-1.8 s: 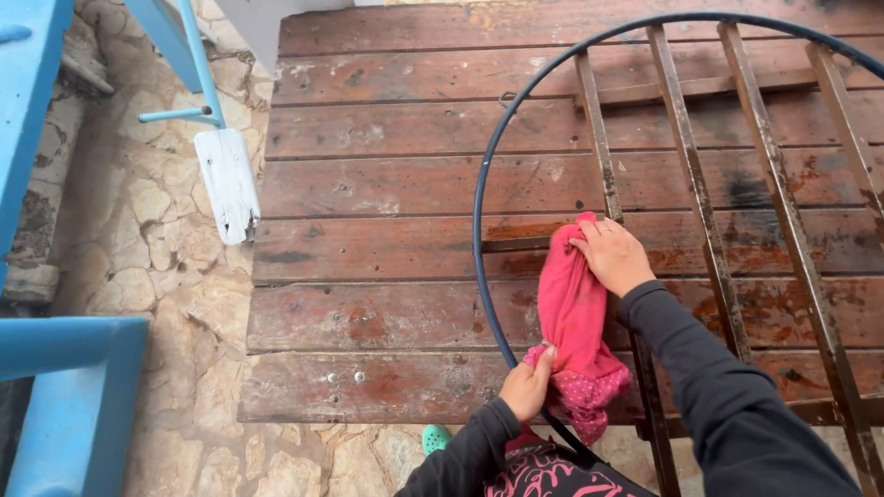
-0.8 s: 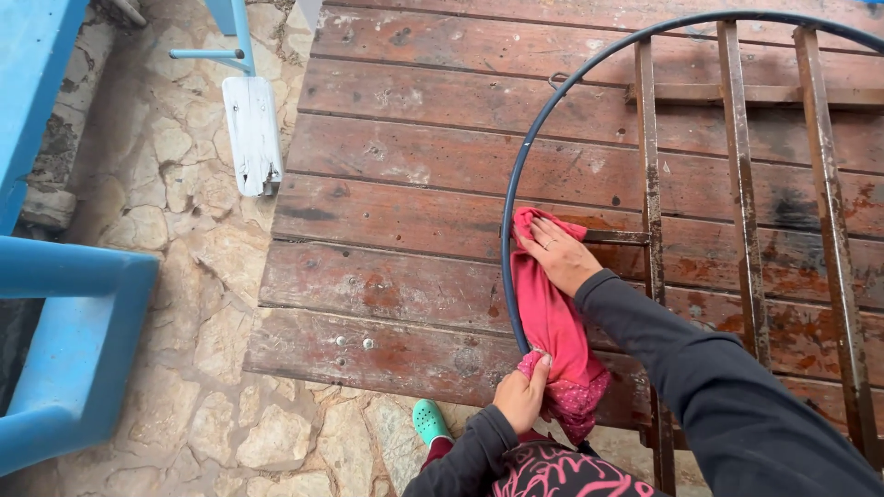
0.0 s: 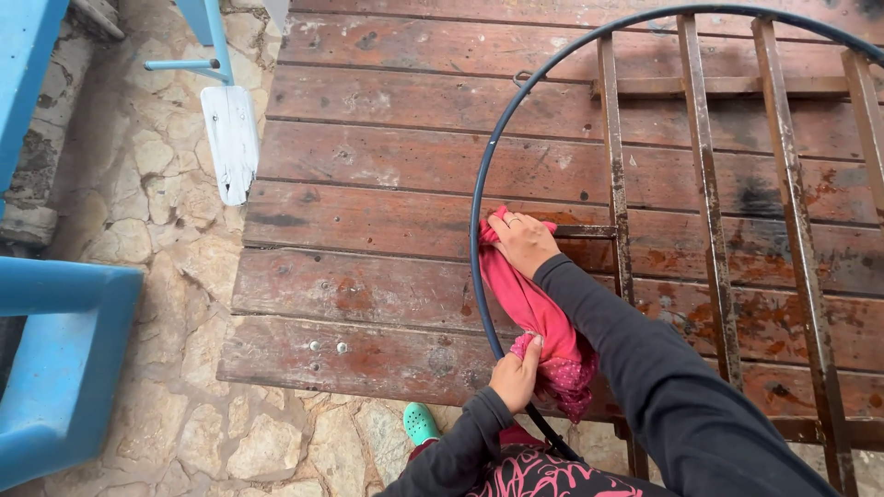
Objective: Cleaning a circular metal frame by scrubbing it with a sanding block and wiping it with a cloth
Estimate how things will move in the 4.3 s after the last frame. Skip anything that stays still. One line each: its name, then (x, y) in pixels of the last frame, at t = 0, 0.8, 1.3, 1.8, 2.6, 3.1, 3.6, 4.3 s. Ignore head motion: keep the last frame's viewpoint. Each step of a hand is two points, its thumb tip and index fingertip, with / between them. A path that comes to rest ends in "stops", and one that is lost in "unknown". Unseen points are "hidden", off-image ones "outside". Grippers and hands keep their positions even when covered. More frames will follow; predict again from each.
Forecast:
pink cloth: (536, 309) (527, 265) (537, 277) (548, 291) (505, 341) (461, 448) outside (604, 314)
right hand: (488, 240)/(490, 219) (515, 232)/(506, 213) unknown

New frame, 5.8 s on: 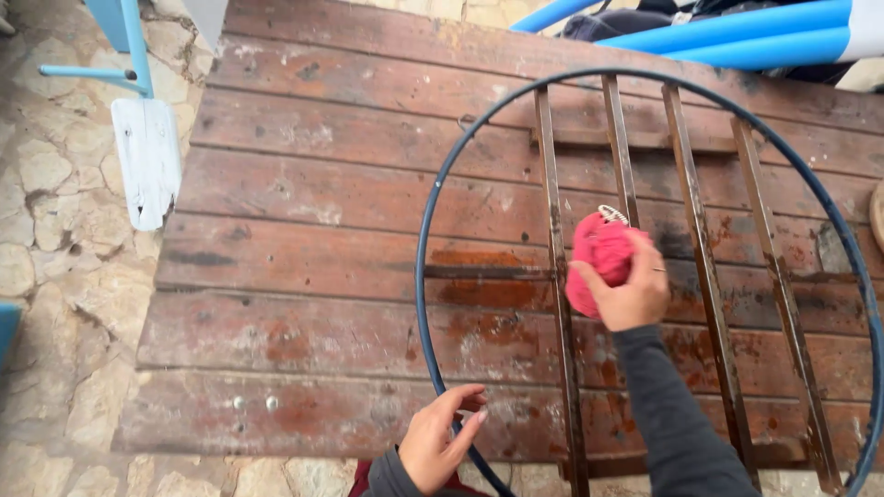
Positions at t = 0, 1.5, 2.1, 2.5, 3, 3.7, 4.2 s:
pink cloth: (601, 258) (568, 240) (518, 267) (505, 256) (459, 253) (565, 272) (556, 265)
left hand: (480, 416)/(481, 390) (395, 342)/(404, 319) (388, 340)/(397, 319) (392, 338)/(403, 318) (388, 332)/(397, 312) (394, 346)/(405, 328) (428, 380)/(437, 356)
right hand: (574, 272)/(624, 236) (546, 245)/(577, 237) (506, 265)/(521, 248) (493, 275)/(501, 251) (448, 269)/(454, 243) (556, 261)/(576, 242) (545, 265)/(556, 245)

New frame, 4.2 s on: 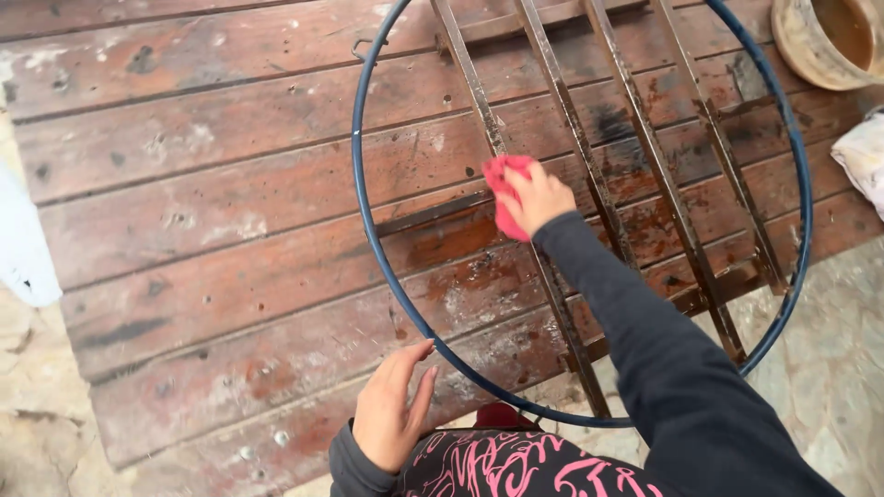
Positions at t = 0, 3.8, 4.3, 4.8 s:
pink cloth: (510, 193) hidden (607, 209) (632, 395)

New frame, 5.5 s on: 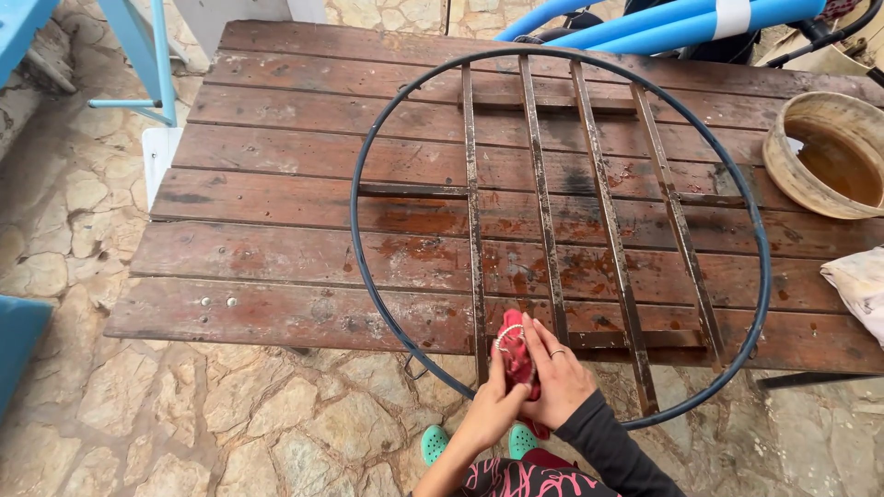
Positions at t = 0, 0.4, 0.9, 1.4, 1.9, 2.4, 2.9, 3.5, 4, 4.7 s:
pink cloth: (515, 352) (554, 311) (537, 212) (517, 103) (538, 164) (525, 118) (521, 98) (564, 335) (549, 260) (561, 361)
left hand: (523, 386)/(499, 341) (509, 353)/(490, 315) (518, 349)/(472, 314) (489, 344)/(472, 325) (469, 348)/(471, 336) (465, 376)/(459, 360) (496, 361)/(468, 348) (517, 351)/(478, 315) stops
right hand: (519, 393)/(526, 316) (536, 322)/(564, 290) (532, 217)/(555, 192) (515, 110)/(530, 83) (537, 176)/(538, 140) (527, 128)/(534, 94) (516, 82)/(530, 79) (572, 335)/(554, 324) (544, 278)/(542, 247) (572, 385)/(553, 356)

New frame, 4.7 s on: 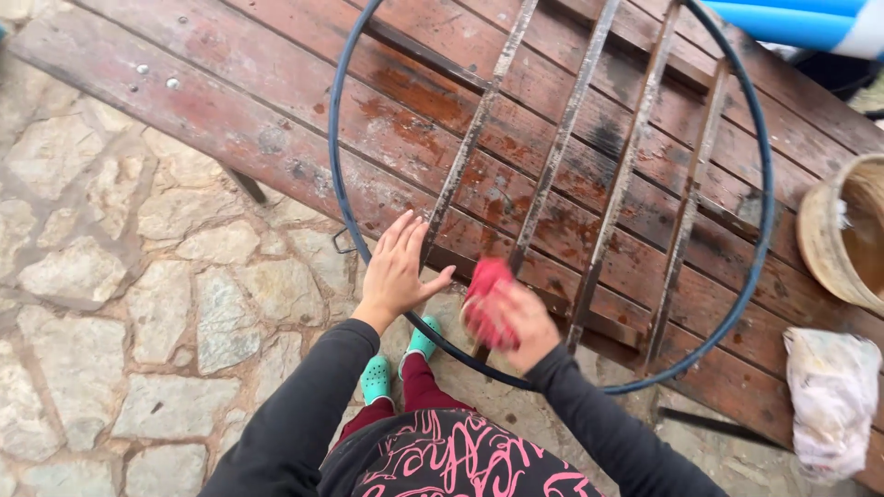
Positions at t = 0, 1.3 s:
pink cloth: (490, 302) (639, 106)
right hand: (490, 329)/(486, 294) (642, 112)/(657, 87)

